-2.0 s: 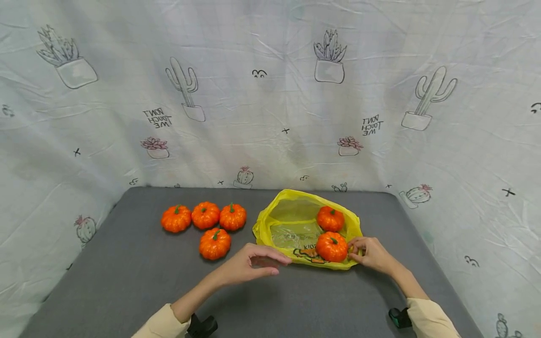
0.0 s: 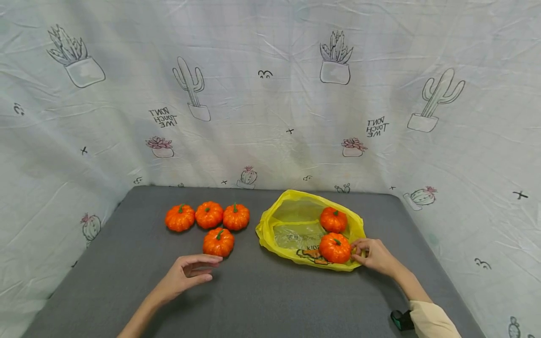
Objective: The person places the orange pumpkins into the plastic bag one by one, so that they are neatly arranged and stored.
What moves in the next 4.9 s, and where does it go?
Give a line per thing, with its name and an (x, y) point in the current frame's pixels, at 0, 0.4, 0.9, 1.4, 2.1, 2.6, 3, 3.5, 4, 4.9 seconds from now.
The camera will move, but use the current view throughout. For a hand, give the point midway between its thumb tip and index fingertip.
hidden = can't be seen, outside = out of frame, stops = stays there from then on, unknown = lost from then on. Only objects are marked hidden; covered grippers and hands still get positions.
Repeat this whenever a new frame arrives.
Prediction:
small orange pumpkin: (180, 218) (180, 218) (180, 218) (180, 218) (180, 218) (180, 218) (180, 218) (181, 217) (182, 217) (174, 207)
left hand: (209, 270) (180, 257) (160, 240) (151, 231) (147, 214) (157, 210) (167, 211) (175, 211) (181, 213) (176, 204)

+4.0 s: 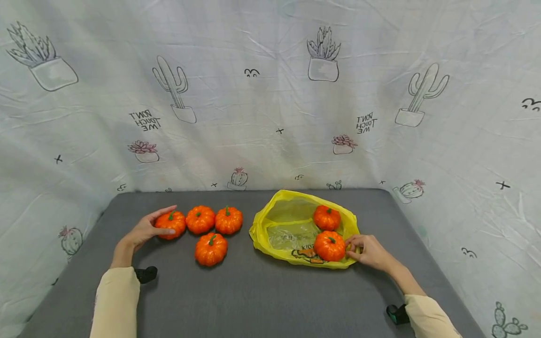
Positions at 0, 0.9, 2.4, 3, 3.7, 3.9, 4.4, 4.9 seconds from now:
small orange pumpkin: (171, 224) (163, 215) (181, 229) (194, 236) (222, 249) (230, 250) (260, 261) (286, 270)
left hand: (170, 219) (164, 211) (187, 225) (200, 234) (227, 252) (236, 255) (268, 271) (292, 279)

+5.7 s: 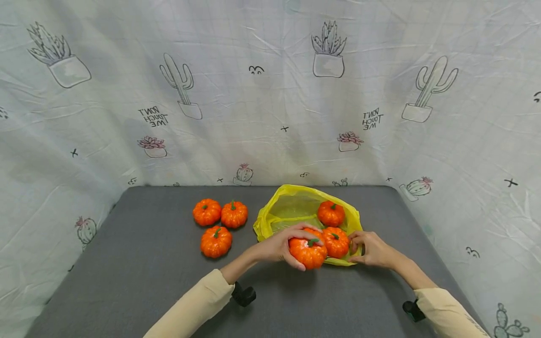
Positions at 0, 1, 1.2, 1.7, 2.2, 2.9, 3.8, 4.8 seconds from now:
small orange pumpkin: (308, 250) (310, 219) (309, 217) (304, 212) (306, 211) stops
left hand: (311, 259) (311, 219) (312, 217) (308, 212) stops

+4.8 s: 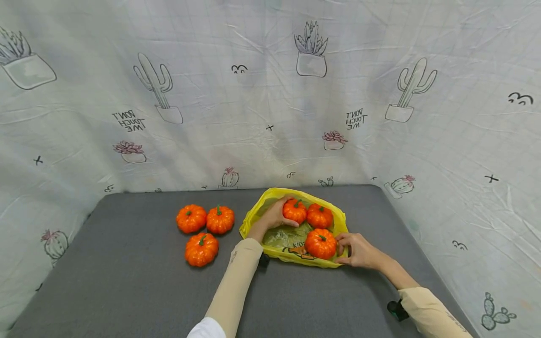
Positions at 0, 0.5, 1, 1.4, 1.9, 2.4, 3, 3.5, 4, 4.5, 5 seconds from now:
left hand: (295, 211) (294, 211) (293, 207) (291, 207) (288, 208) (285, 224) (278, 250) (267, 270) (241, 286) (202, 277) (169, 252)

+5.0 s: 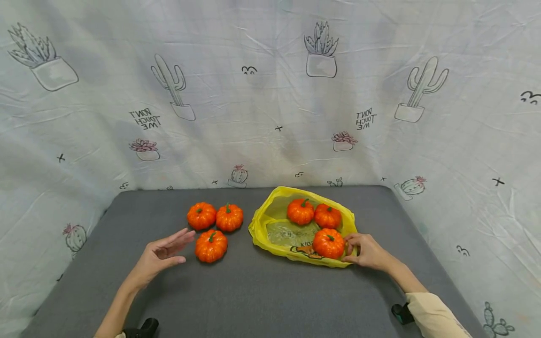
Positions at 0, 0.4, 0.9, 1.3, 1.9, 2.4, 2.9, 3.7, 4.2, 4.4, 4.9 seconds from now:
small orange pumpkin: (211, 246) (211, 246) (211, 246) (211, 246) (211, 246) (213, 246) (213, 246) (209, 236) (222, 240) (226, 242) (241, 252)
left hand: (181, 246) (173, 244) (181, 244) (193, 244) (205, 244) (212, 245) (218, 249) (217, 235) (229, 239) (233, 242) (248, 254)

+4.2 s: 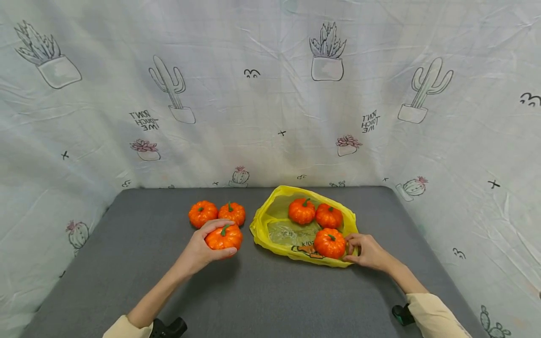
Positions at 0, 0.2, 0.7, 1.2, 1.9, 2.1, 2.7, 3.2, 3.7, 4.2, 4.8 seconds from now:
small orange pumpkin: (224, 238) (228, 241) (243, 251) (262, 251) (281, 255) (287, 253) (292, 238) (294, 233) (291, 233) (298, 237) (301, 238)
left hand: (231, 238) (235, 241) (249, 253) (269, 253) (287, 262) (291, 260) (299, 242) (301, 235) (299, 235) (305, 242) (308, 240)

